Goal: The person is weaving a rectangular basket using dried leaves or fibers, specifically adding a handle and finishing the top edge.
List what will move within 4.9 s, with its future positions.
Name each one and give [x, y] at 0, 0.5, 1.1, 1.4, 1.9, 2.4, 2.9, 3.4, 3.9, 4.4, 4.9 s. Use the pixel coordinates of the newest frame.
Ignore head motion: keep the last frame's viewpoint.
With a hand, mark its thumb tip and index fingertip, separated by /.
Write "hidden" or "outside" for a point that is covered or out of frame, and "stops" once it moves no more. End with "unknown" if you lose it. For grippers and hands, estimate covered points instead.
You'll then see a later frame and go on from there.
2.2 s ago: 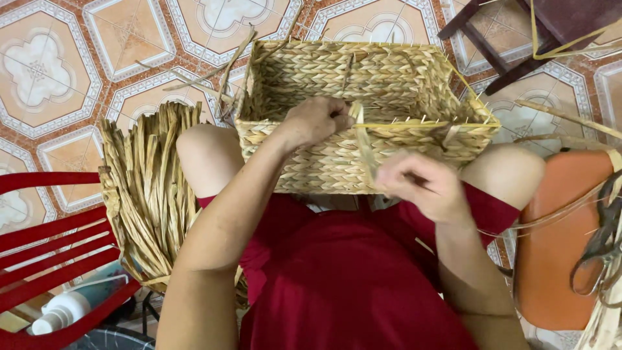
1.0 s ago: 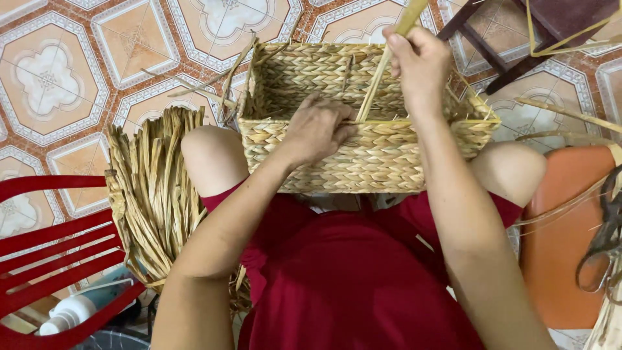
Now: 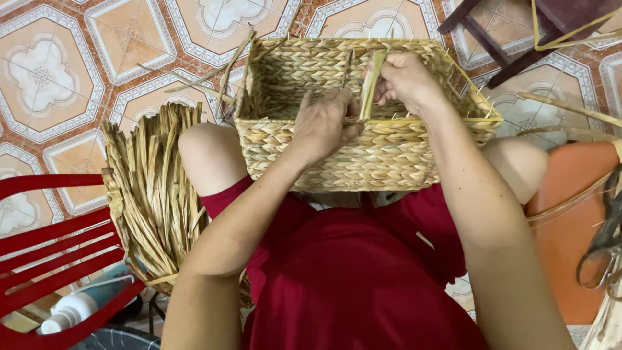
flat pale dried leaf strip: [372, 78] [367, 92] [391, 156] [384, 168] [390, 171] [389, 170] [388, 171] [439, 167] [395, 56] [401, 75] [387, 98]
left hand: [359, 129]/[350, 111] [364, 117]/[354, 116] [366, 117]/[353, 119] [364, 115]/[353, 117] [361, 120]/[353, 119] [361, 115]/[349, 116] [363, 110]/[348, 110] [360, 127]/[364, 121] [366, 113]/[359, 116] [379, 127]/[373, 114] [371, 131]/[366, 111]
right hand: [373, 61]/[367, 73] [380, 101]/[381, 94] [431, 175]/[429, 168] [364, 154]/[360, 137] [372, 160]/[366, 148] [369, 156]/[365, 143] [372, 156]/[369, 144] [428, 146]/[421, 138] [409, 42]/[411, 9] [405, 52]/[395, 63] [382, 81]/[380, 91]

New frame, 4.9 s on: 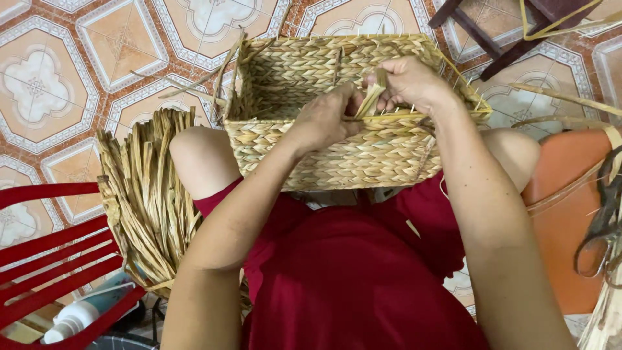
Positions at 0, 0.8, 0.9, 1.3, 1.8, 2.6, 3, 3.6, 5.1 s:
rectangular woven basket: [351, 113] [345, 114] [346, 115] [339, 116] [344, 112] stops
flat pale dried leaf strip: [373, 92] [370, 143] [404, 155] [432, 93] [406, 161] [406, 161] [392, 172] [387, 47] [363, 90]
left hand: [360, 127]/[353, 107] [360, 110]/[349, 105] [360, 114]/[352, 109] [323, 128]/[329, 102] [293, 136]/[289, 120] [253, 100]/[253, 80] [254, 131]/[253, 113] [364, 105]/[357, 106] [358, 125]/[351, 108]
right hand: [369, 76]/[368, 86] [393, 157]/[399, 154] [434, 164]/[441, 162] [460, 87]/[462, 70] [399, 123]/[394, 102] [431, 132]/[430, 110] [384, 157]/[379, 144] [394, 45]/outside [365, 78]/[358, 86]

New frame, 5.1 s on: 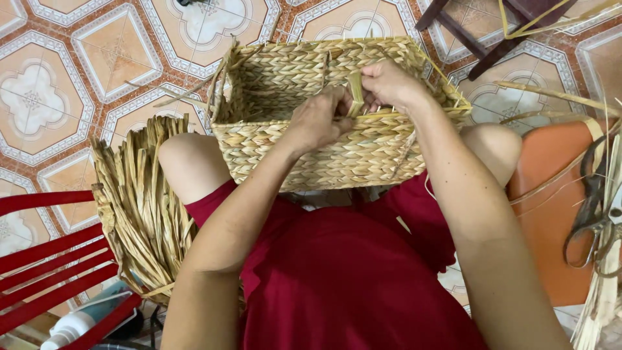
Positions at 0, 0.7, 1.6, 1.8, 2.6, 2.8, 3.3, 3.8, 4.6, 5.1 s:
flat pale dried leaf strip: [356, 92] [352, 99] [379, 166] [405, 142] [382, 166] [376, 158] [404, 149] [372, 54] [367, 81] [363, 92]
brownish dried fiber strand: hidden hidden hidden hidden hidden [426, 74] [407, 100] hidden hidden hidden
left hand: [351, 126]/[344, 110] [356, 115]/[344, 114] [349, 118]/[346, 112] [349, 119]/[349, 117] [414, 91]/[413, 77] [408, 68]/[402, 59] [333, 97]/[350, 89] [354, 106]/[351, 105] [367, 124]/[353, 116] [364, 122]/[353, 104]
right hand: [357, 81]/[350, 88] [373, 90]/[372, 87] [365, 145]/[357, 131] [380, 133]/[373, 128] [362, 159]/[362, 149] [362, 159]/[361, 147] [389, 147]/[388, 139] [380, 40]/[400, 5] [378, 65]/[369, 60] [373, 78]/[365, 79]

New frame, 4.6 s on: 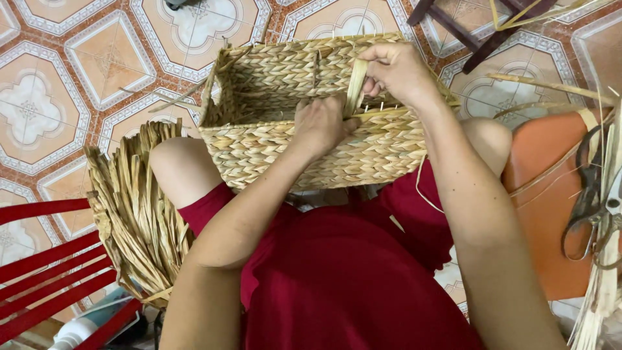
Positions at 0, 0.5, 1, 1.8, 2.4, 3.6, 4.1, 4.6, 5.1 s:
flat pale dried leaf strip: [356, 83] [353, 93] [351, 103] [371, 136] [390, 142] [360, 97] stops
left hand: [358, 126]/[344, 118] [355, 124]/[343, 106] [350, 126]/[348, 114] [352, 113]/[341, 117] [349, 131]/[352, 117] [356, 129]/[347, 116] [356, 128]/[348, 112] [359, 124]/[348, 114] [359, 113]/[347, 121]
right hand: [366, 66]/[357, 62] [362, 79]/[355, 80] [362, 104]/[354, 101] [388, 148]/[390, 142] [385, 138]/[385, 131] [363, 82]/[355, 79] [361, 96]/[353, 94] [360, 103]/[352, 100] [383, 104]/[381, 95]

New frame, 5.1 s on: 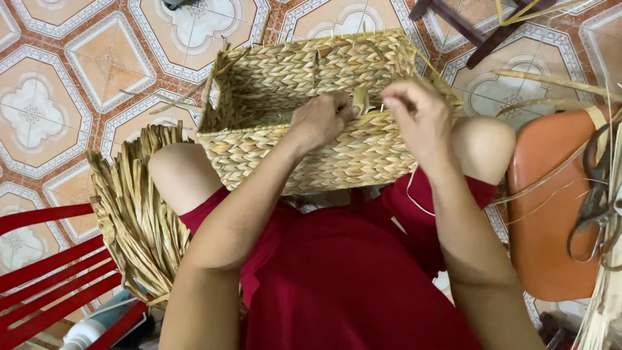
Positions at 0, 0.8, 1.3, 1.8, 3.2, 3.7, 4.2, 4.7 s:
flat pale dried leaf strip: [361, 97] [360, 110] [361, 127] [379, 123] [371, 98] [368, 101] stops
left hand: [359, 111]/[347, 119] [354, 111]/[345, 113] [356, 113]/[346, 108] [355, 111]/[346, 106] [373, 127]/[366, 115] [368, 125]/[362, 104] [370, 128]/[355, 111] [365, 120]/[355, 119]
right hand: [383, 101]/[381, 93] [368, 128]/[374, 125] [369, 139]/[374, 138] [381, 133]/[380, 123] [381, 87]/[373, 83] [378, 96]/[369, 91] [377, 99]/[369, 95] [376, 111]/[372, 103]

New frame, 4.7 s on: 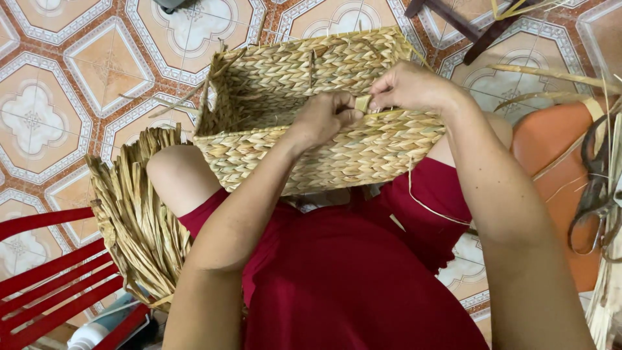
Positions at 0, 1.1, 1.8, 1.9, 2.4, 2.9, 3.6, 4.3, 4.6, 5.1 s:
flat pale dried leaf strip: [363, 103] [375, 122] [358, 79] [358, 81] [362, 94] [365, 97] [363, 103] [359, 104] [365, 111] [365, 110]
left hand: [362, 117]/[352, 117] [353, 122]/[350, 112] [364, 109]/[351, 114] [359, 103]/[351, 107] [359, 103]/[353, 107] [368, 120]/[359, 109] [360, 120]/[348, 109] [362, 107]/[350, 108] stops
right hand: [373, 108]/[368, 101] [390, 136]/[388, 115] [359, 75]/[356, 48] [361, 73]/[354, 49] [369, 93]/[361, 86] [372, 88]/[363, 83] [368, 99]/[360, 96] [373, 106]/[369, 99] [367, 120]/[374, 116] [370, 124]/[376, 124]

